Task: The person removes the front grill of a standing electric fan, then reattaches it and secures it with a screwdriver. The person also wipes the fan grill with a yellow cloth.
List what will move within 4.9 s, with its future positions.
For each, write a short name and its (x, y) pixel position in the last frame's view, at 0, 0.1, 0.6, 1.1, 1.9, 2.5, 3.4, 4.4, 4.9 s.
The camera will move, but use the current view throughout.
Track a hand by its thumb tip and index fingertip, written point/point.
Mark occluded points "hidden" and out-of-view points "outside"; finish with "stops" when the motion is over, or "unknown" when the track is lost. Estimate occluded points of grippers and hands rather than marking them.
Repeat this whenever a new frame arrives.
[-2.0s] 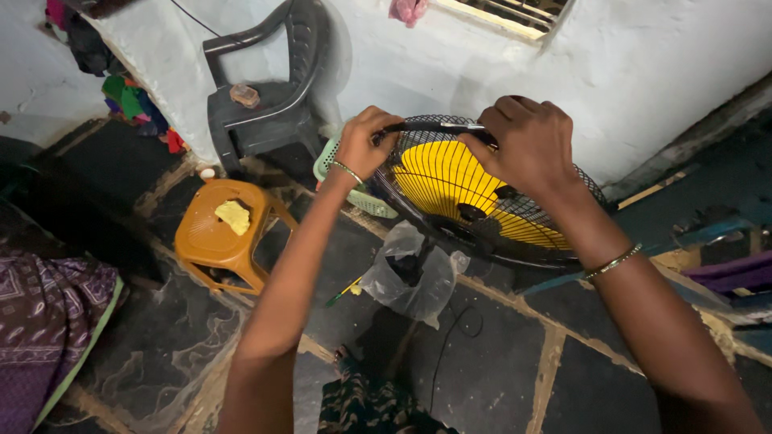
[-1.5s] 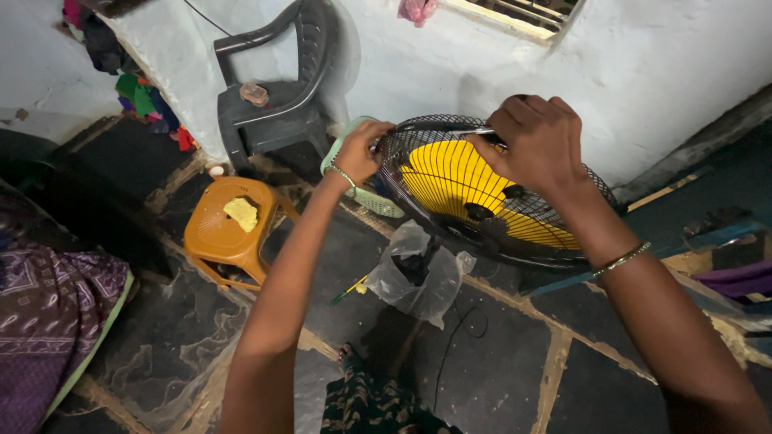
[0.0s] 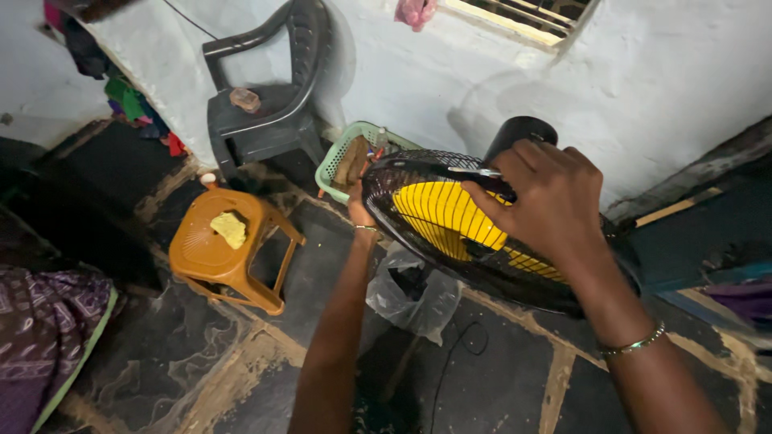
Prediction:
black standing fan with yellow blades: (492, 227) (491, 225) (493, 224) (494, 228) (492, 226) (492, 226) (481, 230) (482, 241) (482, 241)
small screwdriver: (482, 172) (483, 172) (483, 171) (487, 172) (492, 162) (490, 158) (483, 160) (476, 161) (474, 164)
left hand: (356, 182)/(366, 173) (357, 181)/(368, 175) (372, 204)/(384, 197) (377, 205)/(386, 199) (359, 189)/(366, 177) (361, 174)/(370, 161) (370, 162)/(378, 152) (394, 166)/(404, 150) (374, 162)/(381, 150)
right hand: (469, 183)/(502, 173) (469, 183)/(502, 173) (469, 185)/(504, 175) (472, 185)/(505, 174) (467, 183)/(489, 155) (466, 181)/(490, 157) (454, 182)/(482, 164) (452, 187)/(482, 170) (451, 188)/(481, 166)

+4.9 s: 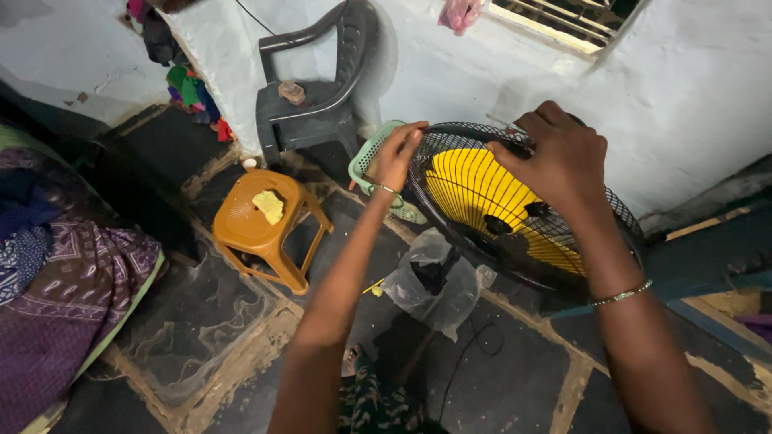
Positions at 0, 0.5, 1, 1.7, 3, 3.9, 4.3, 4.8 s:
small screwdriver: (514, 127) (517, 131) (527, 131) (543, 128) (550, 140) (549, 137) (562, 130) (586, 119)
left hand: (419, 132)/(426, 123) (413, 143)/(417, 132) (403, 160)/(417, 140) (416, 189)/(421, 154) (429, 231)/(434, 198) (440, 213)/(457, 208) (447, 224)/(466, 220) (450, 230)/(461, 231)
right hand: (492, 146)/(520, 129) (496, 147)/(524, 138) (501, 147)/(534, 143) (508, 156)/(543, 145) (510, 164)/(550, 163) (507, 160)/(548, 156) (520, 157)/(560, 155) (536, 138)/(570, 132)

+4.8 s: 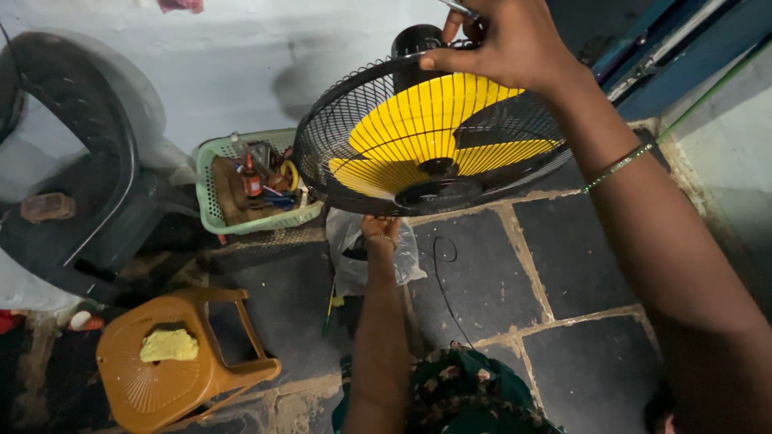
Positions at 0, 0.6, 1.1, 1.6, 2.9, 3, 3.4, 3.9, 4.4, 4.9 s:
black standing fan with yellow blades: (434, 135) (439, 138) (456, 131) (478, 125) (521, 101) (524, 101) (525, 105) (524, 107) (520, 110) (507, 124)
small screwdriver: (464, 11) (456, 21) outside (568, 62) (550, 50) (549, 51) (546, 52) (540, 59) (545, 53) (543, 62)
left hand: (368, 203)/(378, 196) (344, 191)/(358, 169) (436, 81)/(420, 44) (478, 74)/(478, 54) (446, 87)/(444, 66) (445, 86)/(444, 69) (440, 90)/(442, 75) (437, 85)/(441, 73) stops
right hand: (429, 65)/(454, 35) (430, 83)/(470, 49) outside (582, 66)/(572, 48) (566, 60)/(564, 42) (563, 62)/(561, 44) (558, 63)/(559, 42) (553, 71)/(554, 47) (552, 59)/(553, 51) (548, 72)/(559, 47)

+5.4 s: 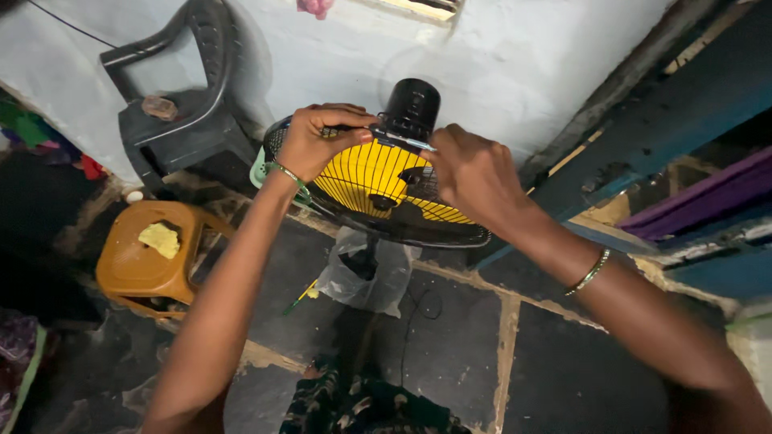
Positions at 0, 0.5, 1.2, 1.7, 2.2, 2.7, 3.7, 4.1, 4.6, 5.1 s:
black standing fan with yellow blades: (386, 183) (378, 185) (370, 182) (368, 183) (367, 180) (367, 177) (361, 184) (370, 182) (373, 174) (376, 174)
small screwdriver: (416, 143) (420, 156) (411, 148) (417, 157) (415, 149) (422, 152) (449, 174) (496, 182) (519, 205) (515, 238)
left hand: (369, 138)/(374, 120) (370, 144)/(375, 127) (376, 155)/(379, 135) (375, 157)/(381, 132) (374, 152)/(379, 129) (378, 157)/(382, 133) (369, 148)/(363, 123) (369, 142)/(363, 120) (451, 220)/(472, 152) (453, 219)/(468, 169)
right hand: (431, 157)/(440, 150) (418, 165)/(430, 155) (427, 161)/(428, 159) (422, 172)/(431, 161) (445, 166)/(434, 148) (434, 161)/(438, 171) (432, 176)/(445, 159) (468, 187)/(483, 166) (492, 209)/(503, 197) (485, 246)/(504, 223)

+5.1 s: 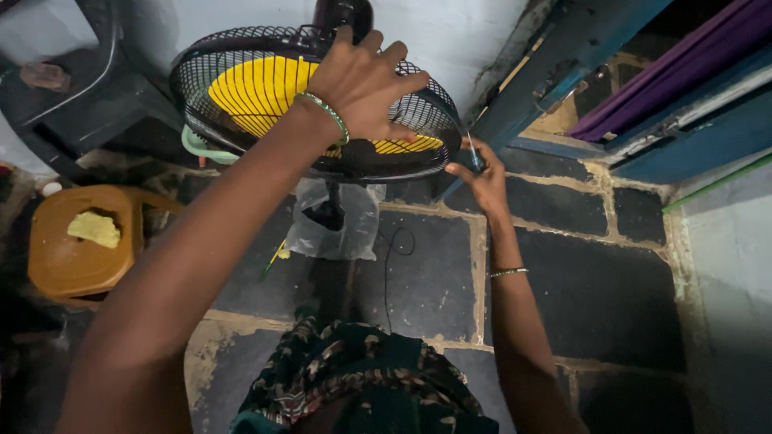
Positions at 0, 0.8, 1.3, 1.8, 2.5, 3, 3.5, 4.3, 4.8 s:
black standing fan with yellow blades: (318, 106) (328, 119) (325, 129) (337, 134) (373, 121) (326, 126) (313, 117) (289, 101) (292, 90)
small screwdriver: (474, 156) (443, 182) (448, 189) (442, 192) (434, 191) (444, 153) (325, 35) outside (355, 35)
left hand: (408, 138)/(416, 80) (384, 195)/(394, 190) (363, 181)/(376, 159) (293, 174)/(308, 159) (256, 152)/(270, 141) (196, 121)/(222, 115) (208, 100)/(216, 95) (283, 62)/(262, 35) (272, 35)/(274, 20)
right hand: (446, 169)/(461, 142) (417, 186)/(427, 172) (421, 194)/(427, 180) (421, 193)/(429, 181) (429, 188)/(429, 192) (438, 135)/(439, 132) (328, 49)/(327, 41) (372, 12)/(362, 18) (360, 42)/(357, 28)

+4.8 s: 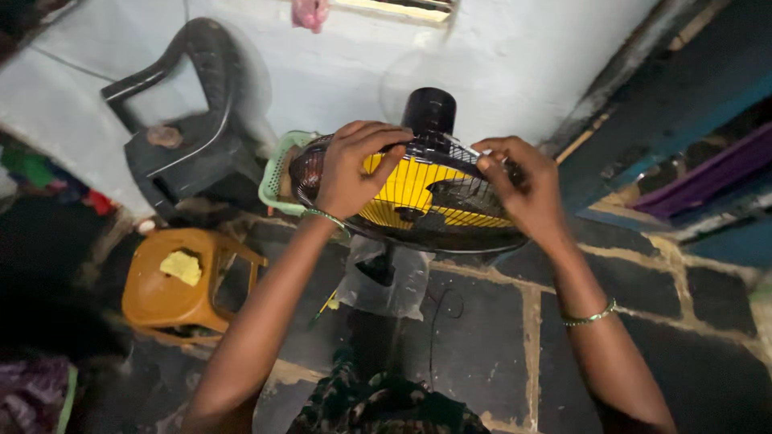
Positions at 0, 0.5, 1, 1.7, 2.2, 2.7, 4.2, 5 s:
black standing fan with yellow blades: (413, 193) (436, 198) (445, 191) (443, 187) (442, 186) (441, 184) (423, 199) (429, 206)
small screwdriver: (475, 153) (486, 165) (458, 158) (449, 157) (449, 157) (451, 157) (454, 170) (451, 165)
left hand: (402, 149)/(406, 137) (393, 153)/(395, 147) (386, 155)/(389, 149) (385, 156)/(388, 149) (385, 157)/(387, 149) (387, 156)/(388, 145) (430, 186)/(413, 137) (433, 164)/(404, 141)
right hand: (479, 159)/(477, 148) (486, 166)/(486, 158) (478, 162)/(474, 158) (479, 168)/(467, 157) (479, 166)/(466, 157) (477, 170)/(470, 154) (464, 181)/(465, 166) (471, 176)/(478, 168)

